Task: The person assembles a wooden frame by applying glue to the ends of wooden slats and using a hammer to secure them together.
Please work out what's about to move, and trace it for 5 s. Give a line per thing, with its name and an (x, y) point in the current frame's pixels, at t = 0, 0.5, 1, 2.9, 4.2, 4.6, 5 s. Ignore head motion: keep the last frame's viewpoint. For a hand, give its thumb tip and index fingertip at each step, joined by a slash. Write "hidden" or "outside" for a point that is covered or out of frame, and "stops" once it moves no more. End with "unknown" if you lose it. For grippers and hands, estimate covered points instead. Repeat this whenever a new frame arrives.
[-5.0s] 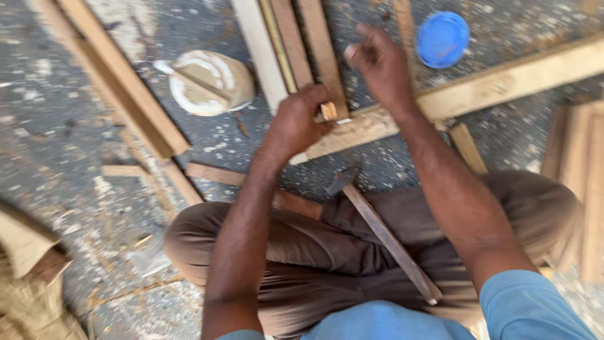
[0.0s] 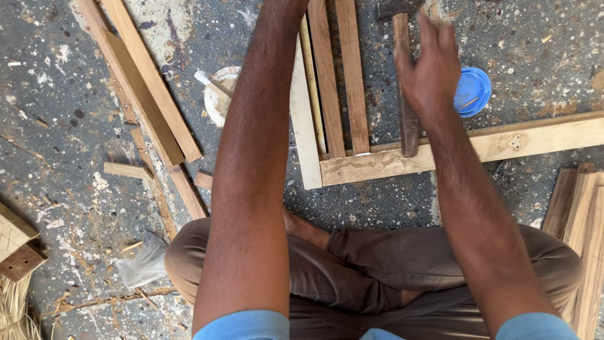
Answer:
right hand: (400, 46)/(420, 10) outside outside (411, 171)/(375, 153) (294, 95)/(278, 97) (366, 120)/(353, 105) (399, 189)/(378, 155)

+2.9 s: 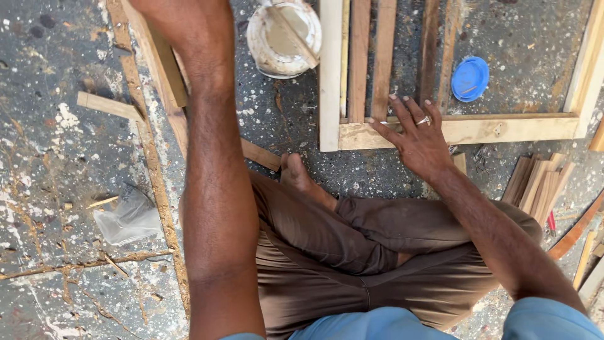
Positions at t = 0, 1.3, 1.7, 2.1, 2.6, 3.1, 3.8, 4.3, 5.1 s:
hammer with wooden handle: (428, 47) (428, 47) (428, 47) (428, 47) (428, 47) (435, 70) (453, 80) (423, 95) (427, 167)
small wooden spacer block: hidden hidden hidden hidden (399, 82) (379, 94) (384, 110) (384, 103) (378, 100)
right hand: (403, 140)/(373, 122) (324, 44)/(309, 43) (379, 83)/(370, 67) (389, 158)/(375, 125) (403, 136)/(400, 119) (408, 122)/(429, 93) (439, 126)/(449, 97) (408, 124)/(403, 108) (414, 180)/(412, 155)

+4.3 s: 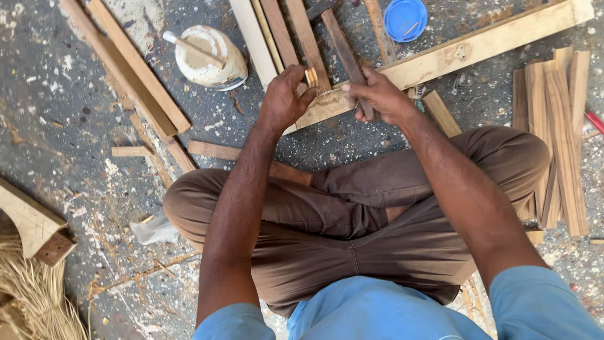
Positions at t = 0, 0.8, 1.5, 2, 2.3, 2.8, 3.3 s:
hammer with wooden handle: (343, 55) (367, 119) (364, 121) (362, 124) stops
right hand: (346, 87)/(350, 74) (371, 138)/(373, 115) (369, 140)/(371, 117) (365, 144)/(368, 121) stops

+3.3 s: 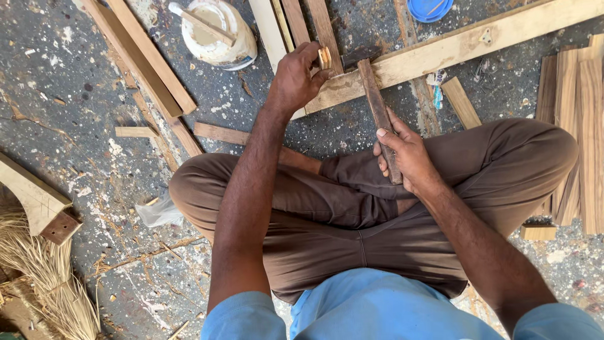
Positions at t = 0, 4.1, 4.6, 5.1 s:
hammer with wooden handle: (378, 113) outside stops
right hand: (380, 134)/(383, 108) outside outside outside

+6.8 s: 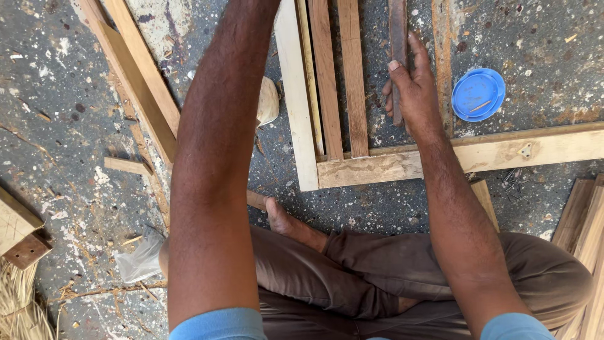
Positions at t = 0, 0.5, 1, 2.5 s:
hammer with wooden handle: (398, 42) (402, 42) (407, 44) (483, 101)
right hand: (393, 64)/(411, 33) (397, 62)/(416, 30) (392, 76)/(424, 33) (426, 204)/(434, 176)

